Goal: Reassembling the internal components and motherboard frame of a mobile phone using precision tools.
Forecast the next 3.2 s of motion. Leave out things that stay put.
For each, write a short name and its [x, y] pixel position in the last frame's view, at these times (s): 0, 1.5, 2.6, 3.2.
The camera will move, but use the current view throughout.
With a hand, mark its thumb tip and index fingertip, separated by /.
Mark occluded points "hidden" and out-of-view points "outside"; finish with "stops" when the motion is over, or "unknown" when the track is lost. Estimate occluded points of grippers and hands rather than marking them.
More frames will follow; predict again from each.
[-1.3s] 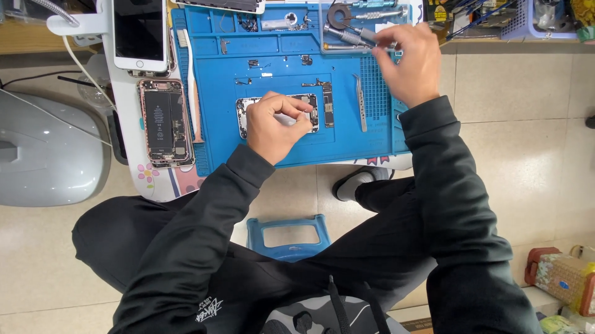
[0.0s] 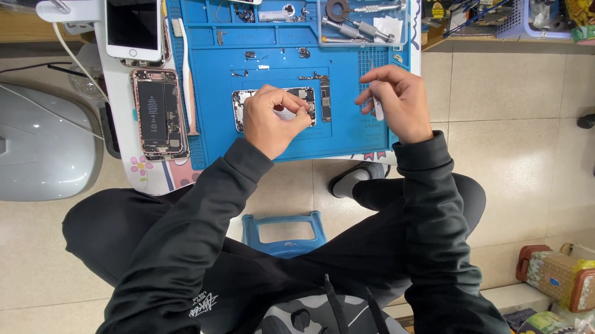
metal tweezers: [377, 105] [348, 108] [374, 81] [378, 80]
small phone component: [308, 111] [309, 111] hidden [227, 36]
left hand: [303, 111]/[302, 116] [301, 114]/[300, 121] [267, 66]/[260, 70] [229, 35]/[219, 38]
right hand: [375, 85]/[361, 81] [322, 108]/[319, 107] [350, 78]/[346, 81] [354, 77]/[350, 77]

